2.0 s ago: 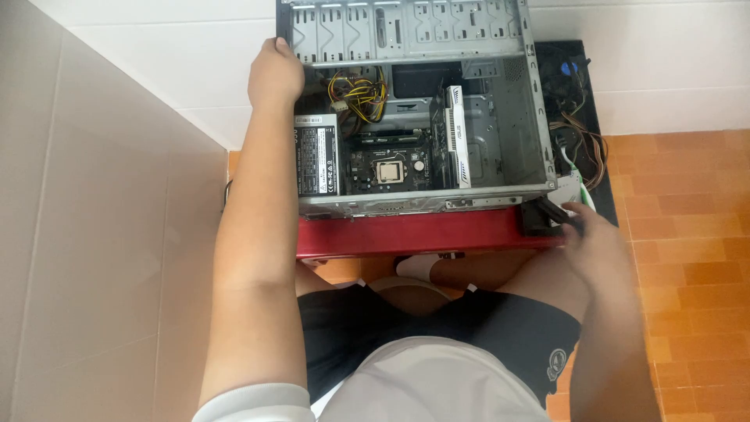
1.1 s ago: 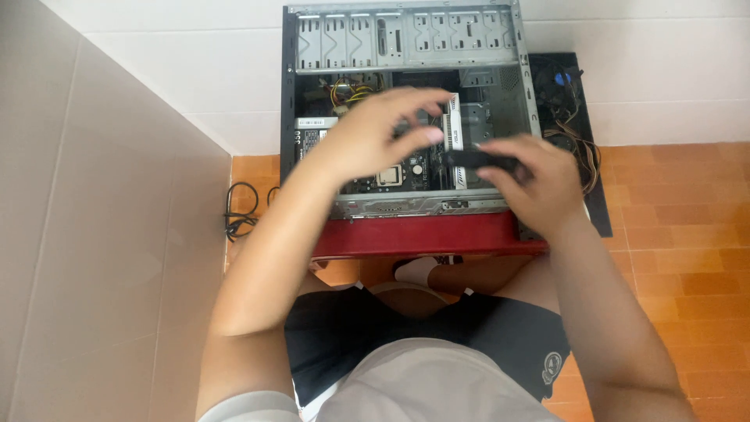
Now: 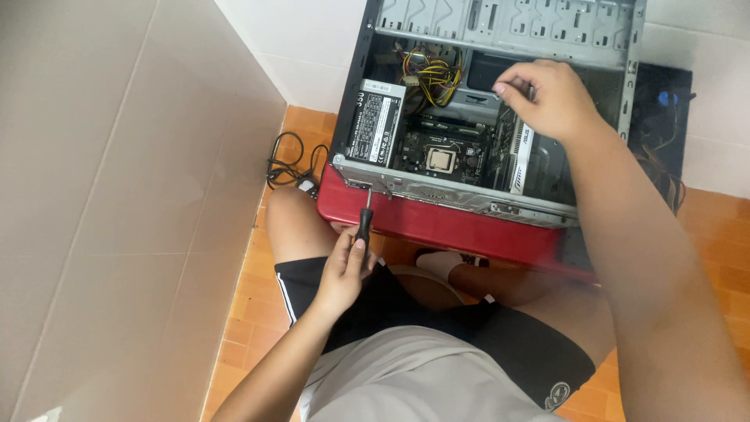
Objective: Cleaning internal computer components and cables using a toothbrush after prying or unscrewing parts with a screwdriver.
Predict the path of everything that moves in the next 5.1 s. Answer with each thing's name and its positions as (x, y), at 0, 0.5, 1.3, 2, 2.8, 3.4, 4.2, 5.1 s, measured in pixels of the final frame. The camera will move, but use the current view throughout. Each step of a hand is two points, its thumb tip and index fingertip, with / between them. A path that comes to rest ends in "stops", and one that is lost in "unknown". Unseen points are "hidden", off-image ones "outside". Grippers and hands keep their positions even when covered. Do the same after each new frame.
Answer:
black-handled screwdriver: (364, 227) (374, 216) (373, 215) (374, 217) (372, 217) (374, 216) stops
left hand: (361, 243)/(369, 228) (372, 236)/(376, 218) (369, 229)/(383, 216) (361, 222)/(386, 219) (358, 219)/(385, 220) (370, 225)/(375, 217) (371, 215)/(386, 214) (369, 212)/(375, 217)

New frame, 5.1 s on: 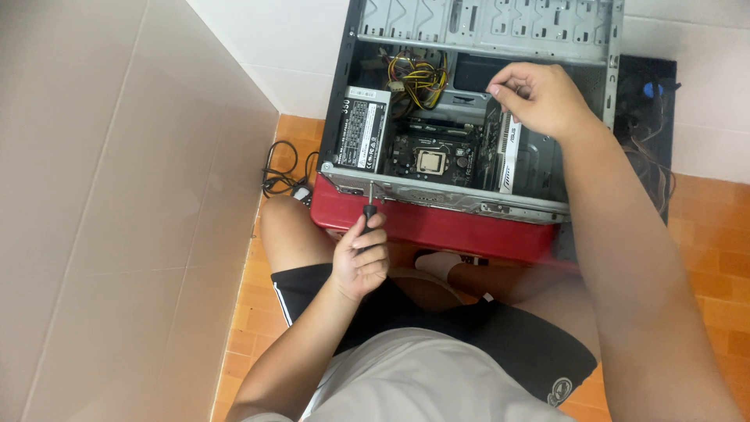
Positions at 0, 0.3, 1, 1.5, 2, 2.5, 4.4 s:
black-handled screwdriver: (369, 217) (368, 217) (371, 218) (370, 218) (368, 221) (369, 219) (614, 252)
right hand: (495, 94)/(492, 92) (498, 96)/(494, 95) (496, 96)/(491, 95) (523, 75)/(520, 74) (650, 381)/(662, 419) (645, 411)/outside (604, 248)/(598, 251)

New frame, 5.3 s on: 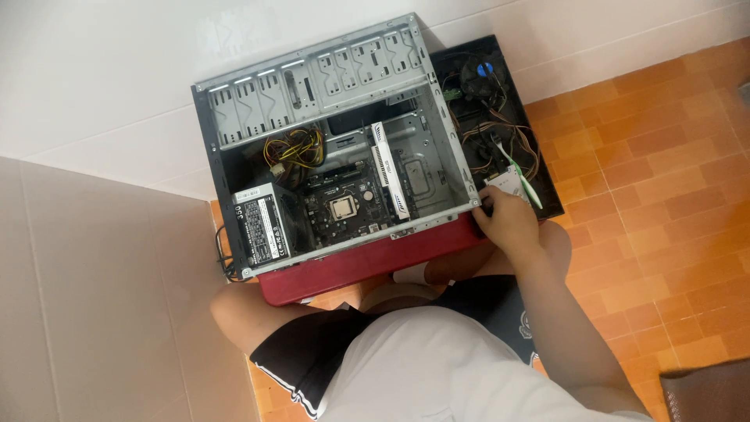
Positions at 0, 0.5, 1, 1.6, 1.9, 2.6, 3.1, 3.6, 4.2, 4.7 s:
green and white toothbrush: (520, 175) (515, 166) (515, 156) (518, 153) (517, 148) (551, 130) (470, 146) (455, 148) (453, 146) (348, 59)
power cable bundle with connectors: (294, 149) (294, 149) (294, 149) (294, 149) (294, 149) (294, 149) (300, 144) (307, 141) (315, 129) (306, 125)
right hand: (475, 209)/(481, 199) (501, 177)/(506, 177) (518, 159)/(528, 161) (519, 158)/(527, 160) (522, 154)/(531, 157) (561, 129)/(548, 138) (468, 145)/(462, 140) (457, 147)/(452, 143) (457, 143)/(452, 141) (358, 74)/(354, 65)

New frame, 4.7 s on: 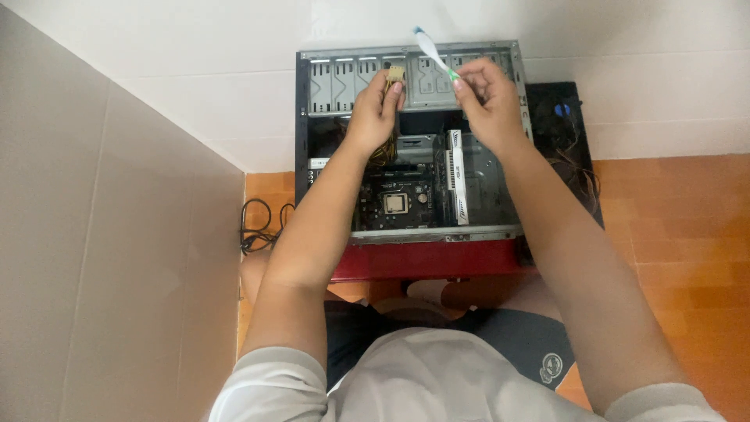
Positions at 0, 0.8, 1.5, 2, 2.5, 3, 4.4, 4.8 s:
green and white toothbrush: (450, 73) (439, 85) (447, 72) (456, 68) (448, 75) (446, 77) (444, 82) (443, 86)
left hand: (396, 88)/(403, 85) (391, 83)/(402, 92) (395, 85)/(402, 90) (393, 84)/(403, 92) (393, 80)/(398, 76) (397, 82)/(400, 71) stops
right hand: (457, 87)/(457, 78) (453, 84)/(449, 78) (459, 77)/(453, 75) (467, 71)/(462, 72) (460, 75)/(454, 76) (463, 71)/(459, 70) (457, 80)/(455, 77) (455, 82)/(452, 80)

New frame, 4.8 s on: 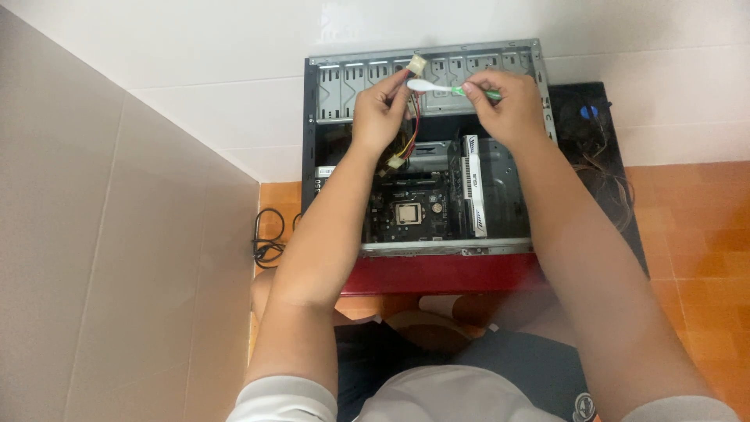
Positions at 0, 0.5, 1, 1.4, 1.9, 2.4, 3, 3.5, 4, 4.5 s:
green and white toothbrush: (456, 90) (444, 112) (432, 123) (426, 144) (497, 101) (466, 116) (469, 73) (458, 84) (466, 66) (466, 80)
power cable bundle with connectors: (414, 122) (399, 126) (404, 118) (417, 115) (441, 115) (437, 130) (411, 128) stops
left hand: (406, 91)/(410, 73) (393, 76)/(406, 70) (392, 77)/(400, 70) (408, 86)/(412, 86) (426, 99)/(434, 79) (437, 121)/(444, 84) (413, 86)/(424, 96) (418, 90)/(423, 111) (420, 94)/(432, 89) (418, 92)/(425, 83)
right hand: (469, 86)/(465, 84) (456, 103)/(453, 100) (430, 146)/(430, 111) (436, 134)/(423, 125) (457, 94)/(455, 98) (448, 121)/(449, 121) (471, 82)/(463, 72) (464, 84)/(464, 86) (475, 71)/(475, 71) (474, 77)/(474, 78)

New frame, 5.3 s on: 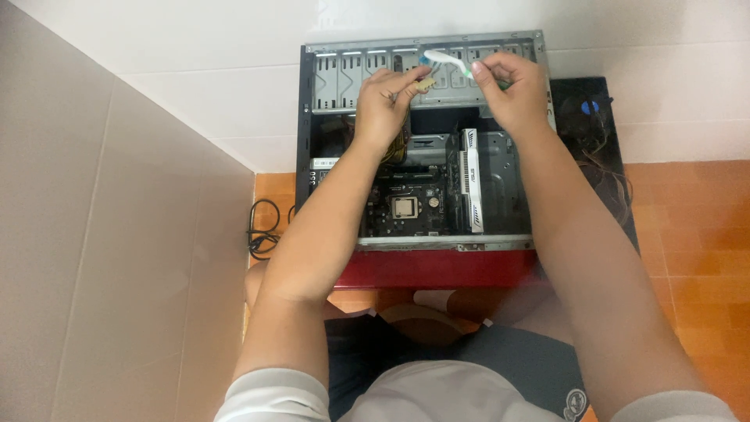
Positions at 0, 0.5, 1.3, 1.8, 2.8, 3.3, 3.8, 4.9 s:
green and white toothbrush: (466, 70) (463, 82) (469, 72) (465, 72) (443, 121) (500, 78) (489, 81) (458, 71)
power cable bundle with connectors: (402, 128) (401, 128) (407, 113) (407, 112) (403, 106) (423, 108) (436, 124) (400, 138)
left hand: (421, 86)/(425, 70) (417, 89)/(423, 72) (422, 86)/(415, 71) (420, 85)/(413, 74) (401, 71)/(400, 54) (426, 91)/(427, 107) (449, 137)/(456, 107) (413, 77)/(420, 67)
right hand: (476, 69)/(475, 70) (473, 75)/(474, 81) (476, 68)/(477, 68) (473, 69)/(476, 70) (441, 129)/(443, 114) (476, 77)/(477, 90) (466, 77)/(455, 75) (468, 72)/(465, 74)

